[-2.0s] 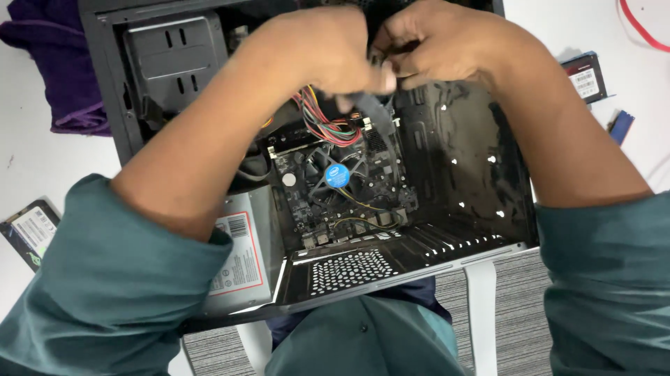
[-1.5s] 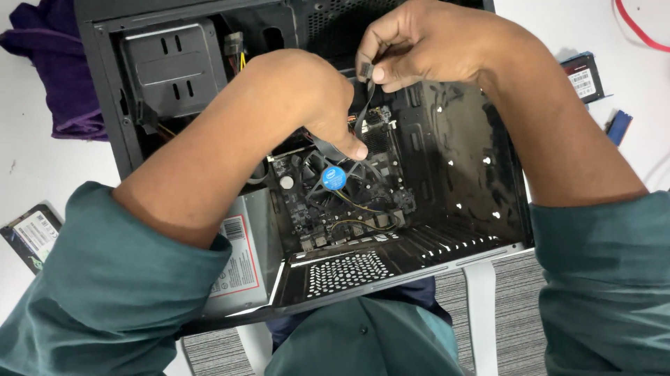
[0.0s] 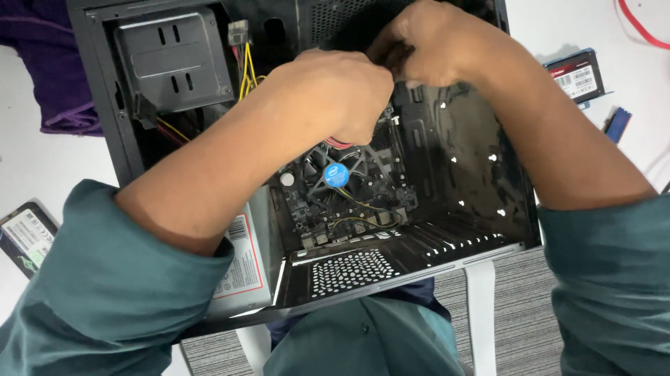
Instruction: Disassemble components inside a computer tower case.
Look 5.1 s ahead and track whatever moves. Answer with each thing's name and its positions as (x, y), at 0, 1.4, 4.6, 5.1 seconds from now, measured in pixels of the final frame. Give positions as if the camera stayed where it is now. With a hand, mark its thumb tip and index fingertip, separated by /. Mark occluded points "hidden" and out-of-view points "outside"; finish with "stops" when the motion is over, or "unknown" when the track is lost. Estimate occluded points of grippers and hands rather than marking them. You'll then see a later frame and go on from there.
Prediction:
flat dark grey ribbon cable: hidden (358, 105) hidden (368, 89)
left hand: (354, 134)/(343, 124) (346, 66)/(349, 33) unknown
right hand: (401, 70)/(379, 57) (412, 97)/(403, 89) unknown

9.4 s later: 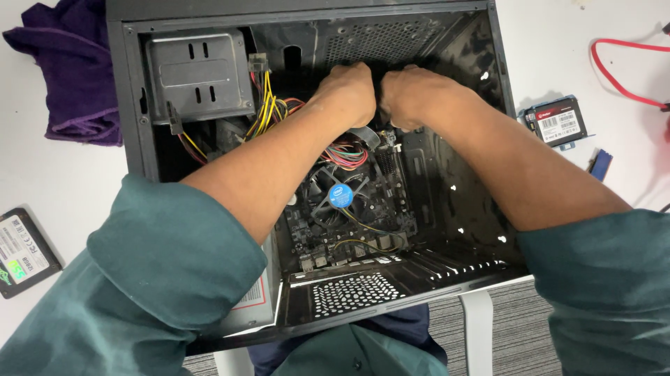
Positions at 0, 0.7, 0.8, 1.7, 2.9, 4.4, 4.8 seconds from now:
right hand: (410, 121)/(406, 113) (412, 120)/(407, 111) (411, 119)/(405, 112) (413, 124)/(407, 112) (406, 125)/(406, 118) (404, 135)/(398, 119) (401, 135)/(398, 121)

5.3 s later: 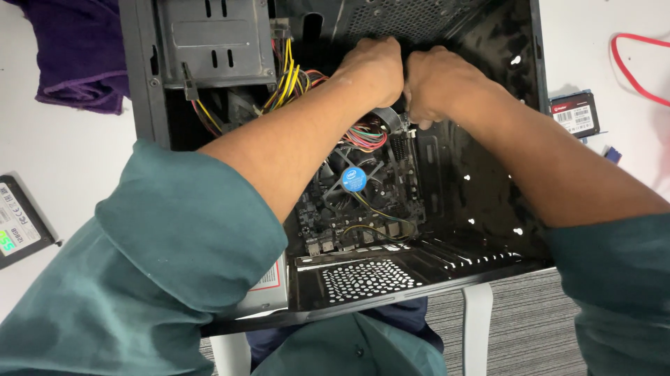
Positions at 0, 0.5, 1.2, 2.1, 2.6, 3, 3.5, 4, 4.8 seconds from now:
flat dark grey ribbon cable: (388, 117) (388, 117) (390, 118) (392, 114) (392, 113) (392, 111) (393, 104) (399, 99) (401, 96)
left hand: (382, 93)/(382, 64) (382, 94)/(382, 60) (383, 96)/(383, 64) (386, 90)/(383, 54) (385, 86)/(383, 54) (385, 88)/(379, 67) (386, 98)/(378, 78) (333, 129)/(329, 112) (331, 152)/(327, 137)
right hand: (422, 122)/(420, 107) (425, 123)/(421, 95) (423, 125)/(424, 90) (403, 101)/(418, 78) (418, 105)/(418, 83) (426, 119)/(429, 89) (417, 117)/(424, 96) (420, 116)/(430, 101) (418, 118)/(434, 104)

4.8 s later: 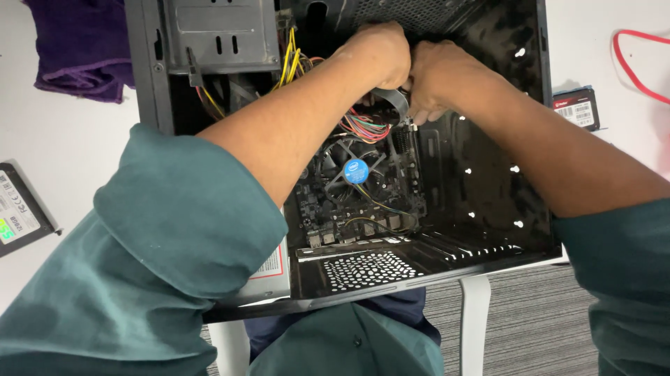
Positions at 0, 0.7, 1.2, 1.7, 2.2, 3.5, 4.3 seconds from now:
flat dark grey ribbon cable: (396, 99) (393, 97) (393, 95) (384, 102) (364, 133) (350, 154) (351, 162)
left hand: (327, 154)/(324, 139) (331, 158)/(328, 144) (334, 160)/(331, 148) (391, 124)/(385, 110) (407, 126)/(395, 111) (389, 93)/(366, 107) (391, 127)/(364, 127)
right hand: (413, 120)/(428, 107) (419, 118)/(416, 81) (414, 118)/(414, 82) (409, 118)/(419, 103) (571, 165)/(572, 165) (504, 219)/(517, 210) (495, 214)/(513, 205)

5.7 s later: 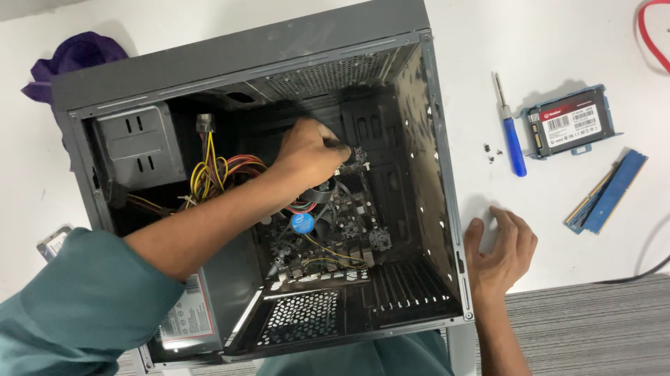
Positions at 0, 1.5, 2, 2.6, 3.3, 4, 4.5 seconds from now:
flat dark grey ribbon cable: (318, 195) hidden hidden hidden (324, 230) (257, 239) (256, 249)
left hand: (346, 152)/(335, 149) (354, 148)/(339, 140) (357, 162)/(347, 156) (361, 165)/(349, 157) (344, 179)/(327, 189) outside/(278, 357) outside/(305, 372)
right hand: (477, 222)/(494, 209) (479, 222)/(494, 211) (480, 219)/(497, 203) (455, 280)/(465, 229) (449, 285)/(466, 235) (456, 274)/(473, 229) (441, 301)/(468, 275)

